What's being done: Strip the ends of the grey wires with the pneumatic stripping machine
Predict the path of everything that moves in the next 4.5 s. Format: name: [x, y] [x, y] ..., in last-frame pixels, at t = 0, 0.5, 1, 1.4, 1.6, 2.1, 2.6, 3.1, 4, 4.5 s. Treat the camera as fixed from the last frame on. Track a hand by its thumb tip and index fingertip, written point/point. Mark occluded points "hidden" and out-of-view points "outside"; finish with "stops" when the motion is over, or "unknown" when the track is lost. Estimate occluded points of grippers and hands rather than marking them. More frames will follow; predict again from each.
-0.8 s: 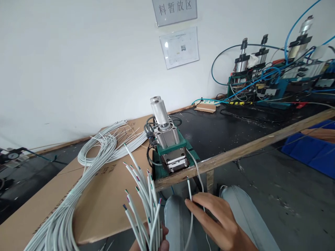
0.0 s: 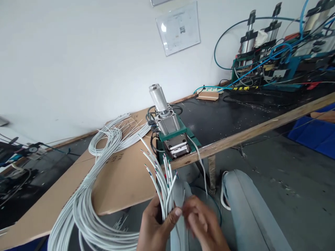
bundle of grey wires: [165, 197] [167, 199] [171, 194] [174, 193] [167, 190] [170, 204] [171, 203] [170, 202] [169, 204] [167, 200]
single grey wire: hidden hidden hidden [194, 215] [199, 217] [190, 212] [191, 213] [187, 210] hidden hidden
left hand: [184, 204]/[174, 211] [185, 211]/[177, 209] [185, 203]/[178, 207] [184, 197]/[181, 204] [178, 193]/[175, 204] [188, 210]/[190, 214] [187, 211]/[185, 217] [185, 203]/[186, 216] [183, 201]/[180, 217] [179, 196]/[177, 215]

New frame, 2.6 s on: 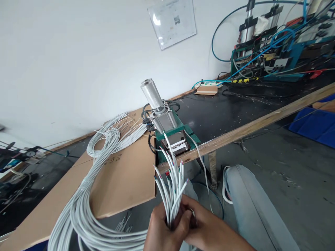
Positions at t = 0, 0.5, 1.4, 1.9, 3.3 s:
left hand: [188, 211]/[186, 217] [186, 203]/[187, 217] [184, 201]/[181, 217] [180, 197]/[179, 216] [177, 197]/[178, 211]
right hand: [182, 239]/[178, 219] [184, 210]/[184, 214] [181, 201]/[181, 215] [181, 198]/[180, 212] [180, 196]/[179, 211]

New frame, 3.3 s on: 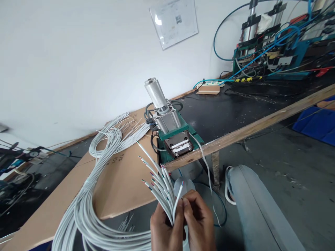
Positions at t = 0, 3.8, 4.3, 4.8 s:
single grey wire: hidden [185, 169] [203, 199] [191, 232]
right hand: [185, 197]/[183, 212] [190, 160]/[181, 159] [212, 197]/[202, 194] [199, 207]/[191, 200]

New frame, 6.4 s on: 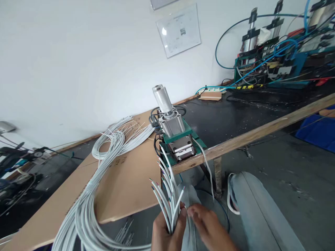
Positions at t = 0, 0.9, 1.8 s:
single grey wire: [189, 227] [189, 221] [187, 242]
left hand: [186, 208]/[186, 212] [182, 209]/[186, 216] [186, 208]/[184, 229]
right hand: [187, 212]/[185, 221] [187, 217]/[186, 230] [187, 218]/[186, 242]

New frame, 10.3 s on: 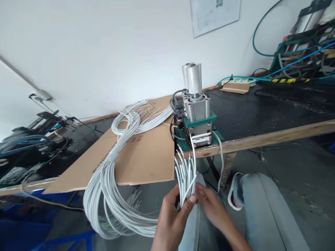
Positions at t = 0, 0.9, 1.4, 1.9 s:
bundle of grey wires: [186, 187] [178, 184] [181, 189] [192, 191]
single grey wire: hidden [202, 205] [200, 208] [212, 228]
left hand: [196, 194]/[196, 195] [195, 186]/[193, 191] [197, 195]/[194, 203] [197, 208]/[196, 212]
right hand: [191, 185]/[184, 189] [199, 196]/[197, 204] [198, 201]/[198, 214] [203, 212]/[214, 226]

